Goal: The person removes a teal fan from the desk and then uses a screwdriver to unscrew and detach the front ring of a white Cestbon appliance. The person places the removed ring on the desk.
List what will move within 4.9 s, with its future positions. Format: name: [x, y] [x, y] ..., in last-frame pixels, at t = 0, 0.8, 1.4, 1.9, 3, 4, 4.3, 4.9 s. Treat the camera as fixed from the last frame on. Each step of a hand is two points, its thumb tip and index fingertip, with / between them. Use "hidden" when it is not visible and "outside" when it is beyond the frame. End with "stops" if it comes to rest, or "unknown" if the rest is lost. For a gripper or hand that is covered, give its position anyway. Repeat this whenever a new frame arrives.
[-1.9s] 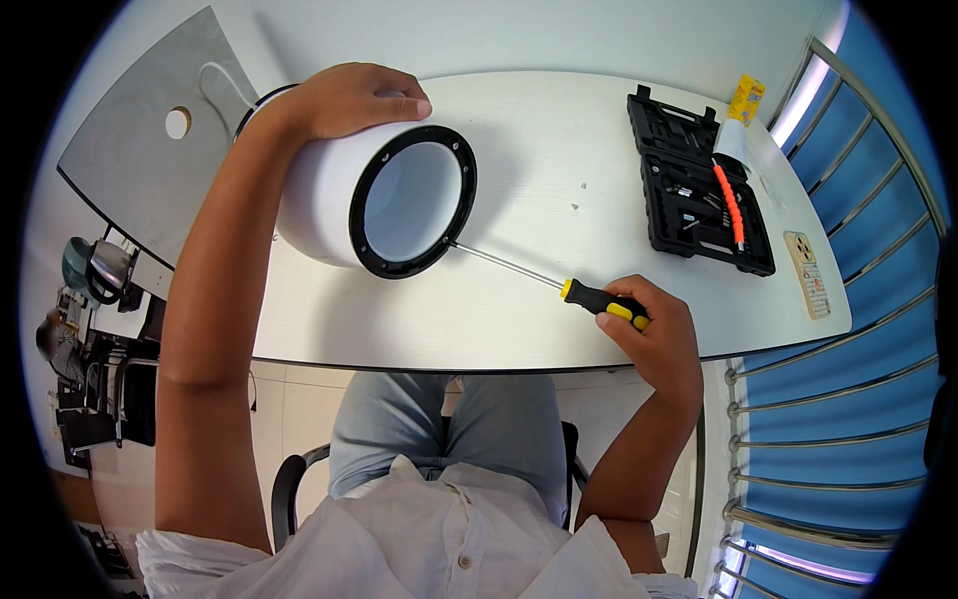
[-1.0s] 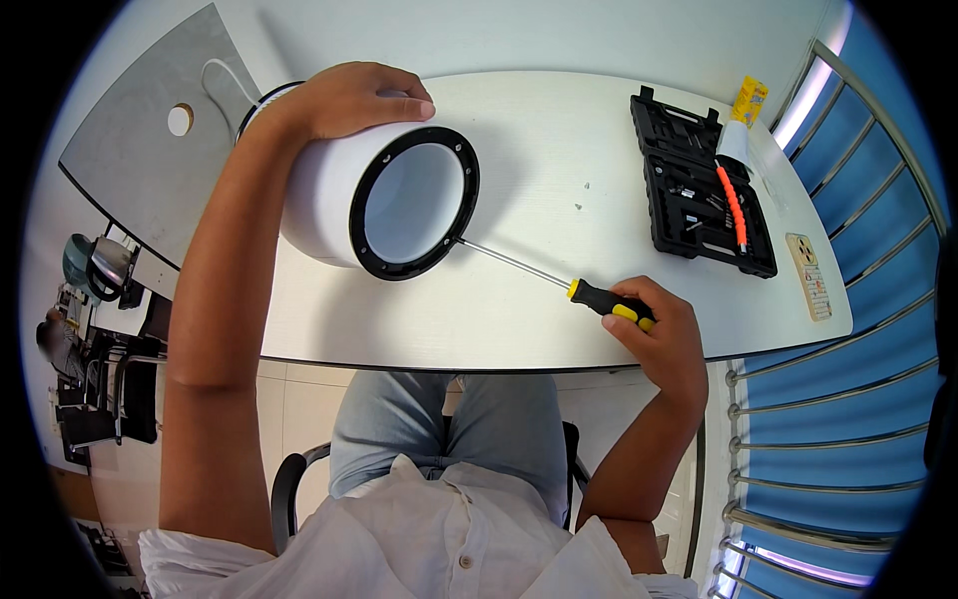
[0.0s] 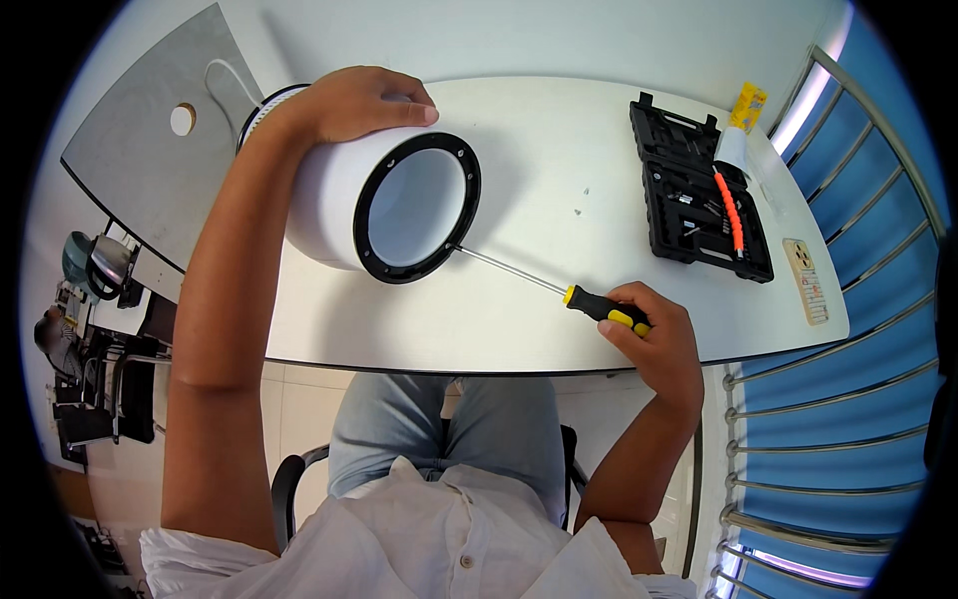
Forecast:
black and yellow screwdriver: [573, 298] [573, 299] [570, 304] [569, 311] [575, 315] stops

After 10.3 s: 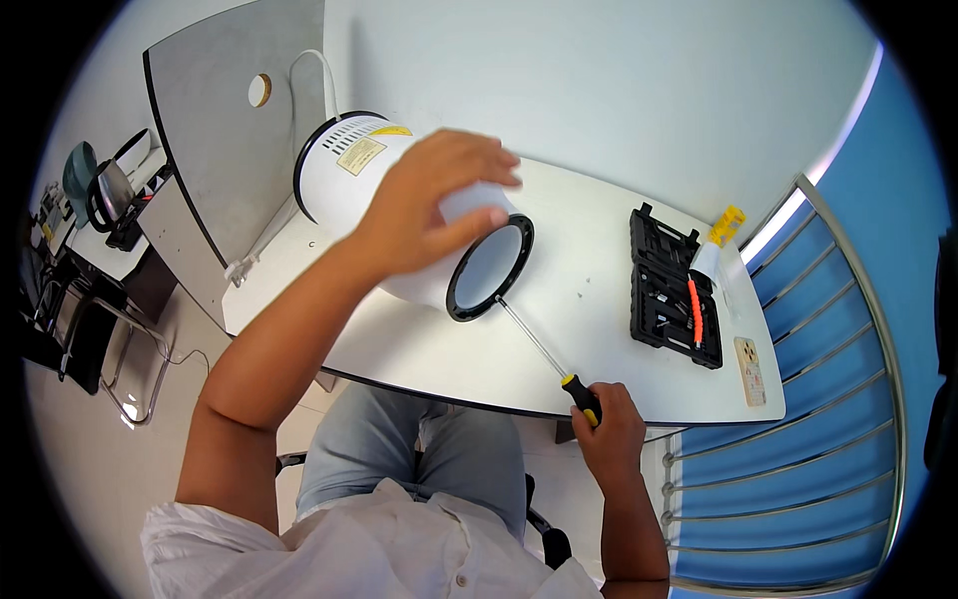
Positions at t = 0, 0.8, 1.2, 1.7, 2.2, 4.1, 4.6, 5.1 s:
black and yellow screwdriver: [569, 382] [629, 415] [669, 419] [636, 396] [615, 328] [589, 334] stops
small silver screw: [498, 298] [571, 314] [568, 302] [565, 291] [563, 283] hidden hidden hidden
left hand: [490, 214]/[507, 184] [556, 324]/[563, 317] [587, 305]/[573, 324] [586, 307]/[577, 289] [421, 301]/[427, 227] [174, 463]/[186, 424] [398, 515]/[395, 506] [407, 521]/[406, 513]
right hand: [576, 411]/[592, 393] [617, 443]/[636, 426] [646, 444]/[665, 431] [626, 421]/[645, 404] [607, 355]/[622, 332] unknown

